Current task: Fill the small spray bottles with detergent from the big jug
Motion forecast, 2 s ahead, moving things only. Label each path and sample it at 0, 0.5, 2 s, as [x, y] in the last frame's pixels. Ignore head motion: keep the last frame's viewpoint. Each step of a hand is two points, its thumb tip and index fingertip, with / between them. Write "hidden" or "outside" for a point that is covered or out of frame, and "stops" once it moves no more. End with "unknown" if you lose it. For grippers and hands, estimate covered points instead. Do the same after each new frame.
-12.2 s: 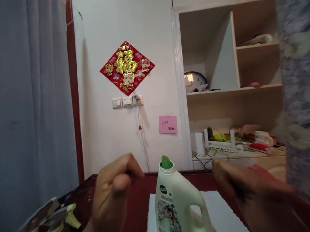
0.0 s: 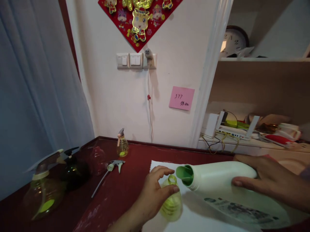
large pale green detergent jug: [235, 192] [230, 189] [227, 180]
right hand: [234, 181]/[240, 180] [228, 180]/[235, 178] [232, 174]/[235, 169]

